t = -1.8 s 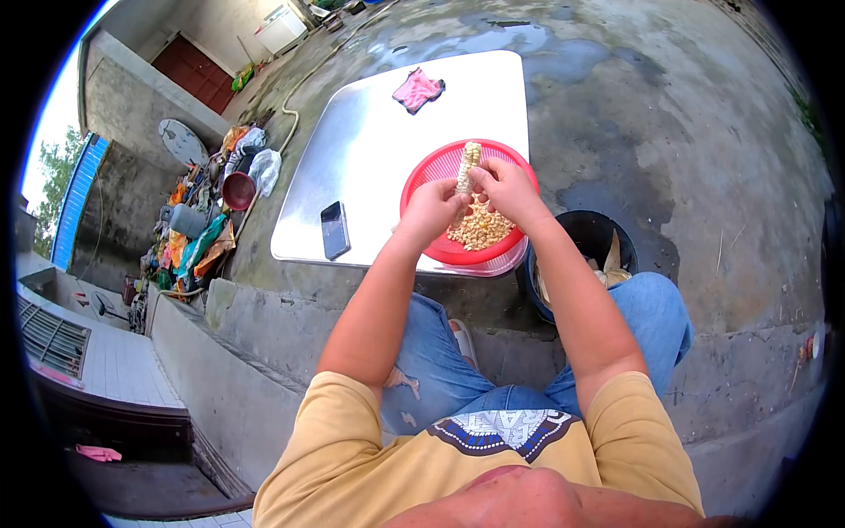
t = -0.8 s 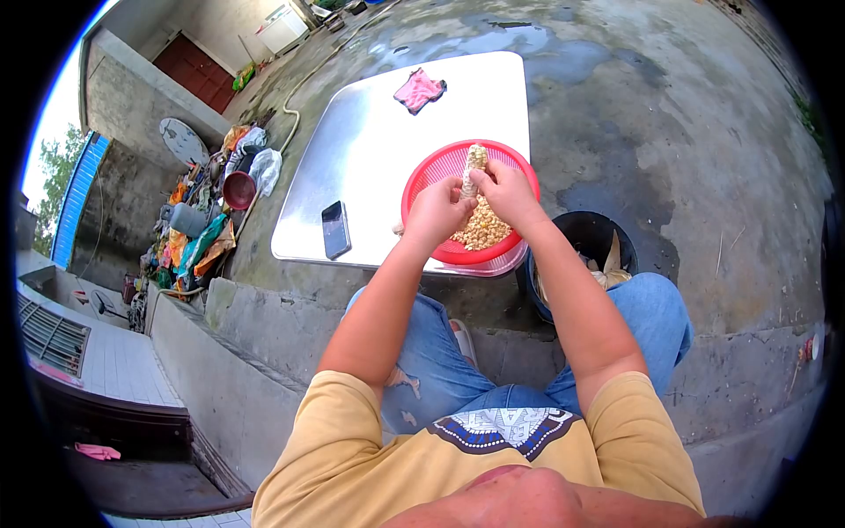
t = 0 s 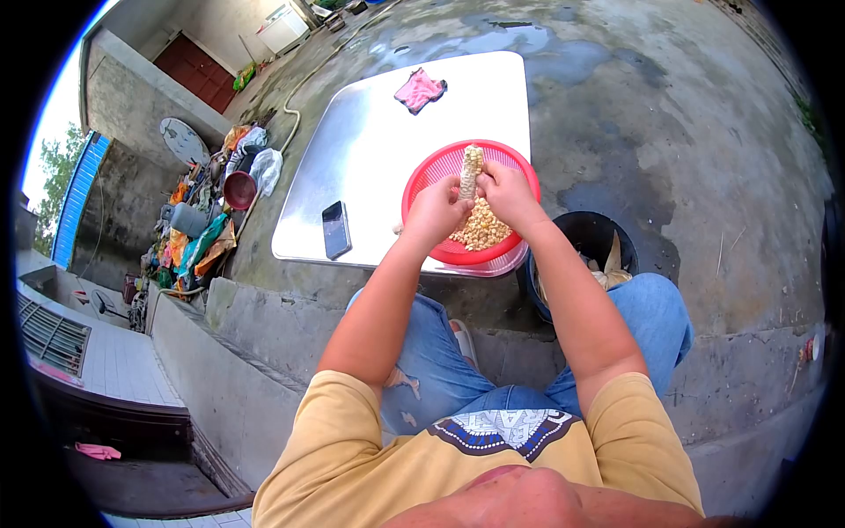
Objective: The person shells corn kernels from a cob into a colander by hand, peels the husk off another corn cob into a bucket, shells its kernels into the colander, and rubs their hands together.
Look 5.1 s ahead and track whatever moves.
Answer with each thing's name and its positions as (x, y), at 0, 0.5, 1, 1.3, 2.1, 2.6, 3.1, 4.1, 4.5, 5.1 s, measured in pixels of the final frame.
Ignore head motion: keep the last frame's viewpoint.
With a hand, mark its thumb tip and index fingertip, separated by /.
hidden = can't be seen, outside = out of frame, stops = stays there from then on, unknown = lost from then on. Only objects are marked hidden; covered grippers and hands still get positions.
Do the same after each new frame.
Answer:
pale, mostly shelled corn cob: (470, 174) (467, 186) (465, 191) (467, 193) (467, 195) (467, 196) (469, 196) (466, 194) (466, 194) (473, 200)
left hand: (469, 204)/(462, 187) (474, 202)/(468, 201) (470, 206)/(464, 203) (472, 209)/(473, 204) (472, 211)/(472, 206) (474, 212)/(473, 206) (473, 211)/(466, 209) (470, 210)/(465, 206) (469, 212)/(464, 206) (473, 217)/(472, 209)

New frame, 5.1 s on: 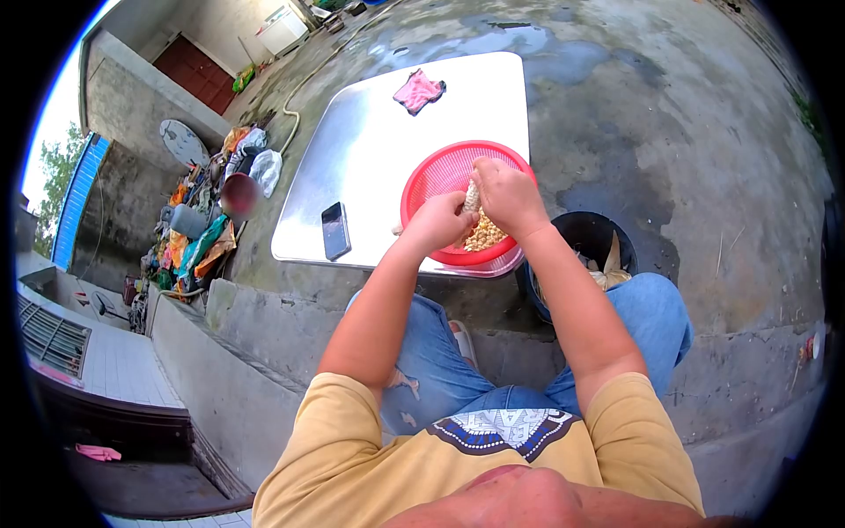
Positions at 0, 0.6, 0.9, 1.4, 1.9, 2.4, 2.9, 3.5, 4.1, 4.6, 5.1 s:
pale, mostly shelled corn cob: (471, 201) (474, 197) (462, 195) (470, 201) (485, 170) hidden hidden hidden hidden hidden hidden
full ear of yellow corn: (396, 231) (396, 231) (396, 231) (396, 231) (396, 231) (405, 234) (477, 147) (590, 242) (577, 249) (581, 255) (577, 249)
dry corn husk: hidden hidden hidden hidden (397, 231) (401, 237) (472, 152) (588, 245) (574, 254) stops
left hand: (472, 218)/(470, 210) (474, 215)/(473, 212) (463, 212)/(466, 206) (472, 214)/(478, 210) (413, 169)/(409, 159) (415, 229)/(404, 228) (480, 177)/(484, 162) (595, 247)/(590, 225) (584, 234)/(578, 223) (581, 231)/(580, 223) (572, 230)/(566, 221)
right hand: (478, 173)/(480, 168) (490, 156)/(491, 162) (474, 161)/(476, 158) (485, 157)/(487, 164) (499, 135)/(502, 128) (571, 139)/(575, 130) (583, 157)/(582, 148) (601, 226)/(604, 222) (585, 230)/(585, 229) (582, 234)/(585, 232) (596, 273)/(591, 269)

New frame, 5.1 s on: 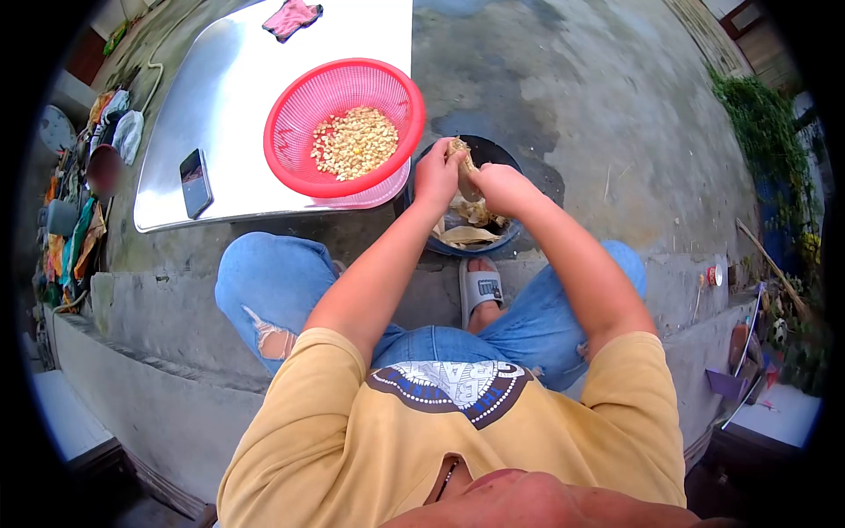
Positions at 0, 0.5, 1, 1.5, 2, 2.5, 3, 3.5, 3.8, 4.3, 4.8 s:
full ear of yellow corn: (466, 172) (478, 166) (473, 164) (486, 157) (520, 141) (499, 145) (498, 143) (492, 142) (496, 144) (503, 168) (502, 185)
dry corn husk: (469, 180) (485, 183) (475, 180) (484, 178) (501, 189) (479, 199) (477, 201) (463, 208) (454, 206) (466, 218) (466, 218)
left hand: (461, 152)/(454, 143) (462, 144)/(456, 132) (460, 144)/(457, 129) (451, 140)/(463, 137) (473, 193)/(460, 182) (483, 186)/(478, 177) (483, 179)/(487, 167) (481, 191)/(473, 188) (483, 197)/(474, 189) (475, 183)/(469, 144) (479, 197)/(468, 191)
right hand: (488, 197)/(482, 192) (512, 220)/(511, 219) (482, 167)/(483, 161) (476, 154)/(480, 146) (525, 119)/(522, 126) (506, 121)/(500, 126) (498, 126)/(499, 126) (477, 143)/(491, 133) (482, 145)/(494, 138) (517, 177)/(510, 165) (505, 196)/(501, 184)

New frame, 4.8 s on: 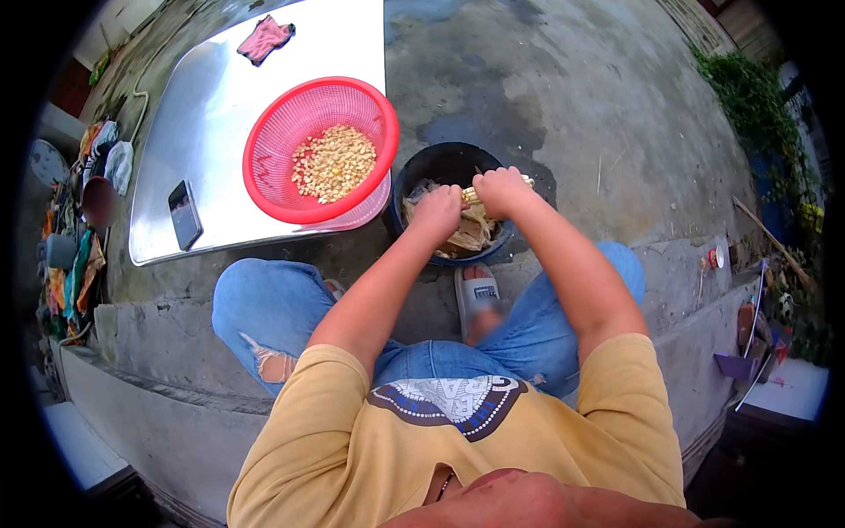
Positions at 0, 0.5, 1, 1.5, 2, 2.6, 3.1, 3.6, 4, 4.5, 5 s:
full ear of yellow corn: (486, 193) (490, 202) (480, 197) (479, 182) (412, 111) (363, 70) (356, 91) (362, 95) (364, 91) (363, 90) (354, 94)
left hand: (465, 205)/(454, 200) (454, 215)/(445, 212) (452, 209)/(445, 200) (468, 203)/(464, 168) (414, 135)/(396, 90) (350, 116)/(358, 108) (341, 139)/(351, 126) (342, 133)/(352, 129) (338, 126)/(347, 135) (324, 103)/(334, 120) (314, 122)/(329, 127)
right hand: (492, 202)/(487, 190) (480, 206)/(482, 196) (487, 207)/(484, 195) (494, 197)/(487, 179) (430, 128)/(417, 96) (366, 38)/(375, 33) (358, 61)/(369, 59) (368, 61)/(381, 66) (370, 57)/(387, 67) (372, 57)/(391, 73) (357, 67)/(376, 73)

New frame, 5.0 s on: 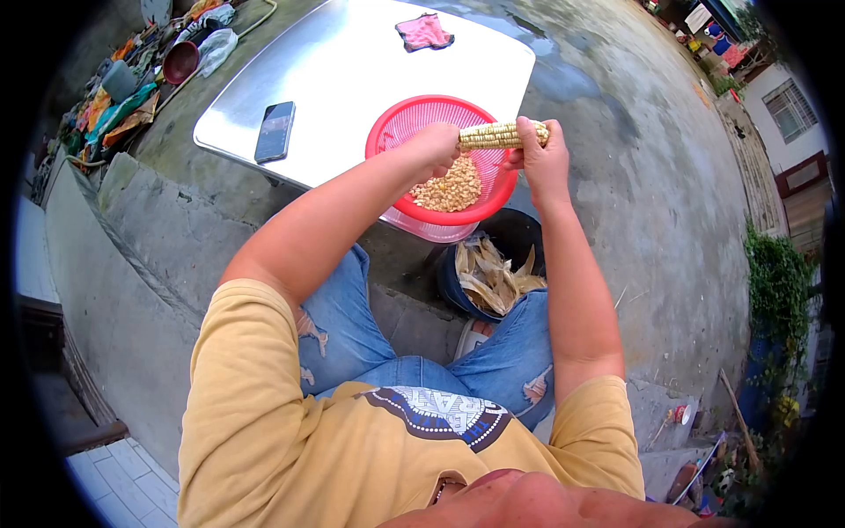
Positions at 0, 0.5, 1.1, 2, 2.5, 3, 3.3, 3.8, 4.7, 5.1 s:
left hand: (452, 135)/(462, 147) (451, 144)/(461, 144) (464, 120)/(453, 134) (471, 119)/(465, 148) (457, 111)/(448, 137) (469, 122)/(463, 131) (456, 111)/(446, 125) (471, 125)/(461, 141) (462, 120)/(458, 135) (464, 122)/(460, 135)
right hand: (521, 120)/(527, 132) (525, 122)/(533, 136) (533, 122)/(527, 143) (536, 123)/(528, 146) (529, 124)/(522, 150) (534, 130)/(525, 156) (521, 127)/(515, 145) stops

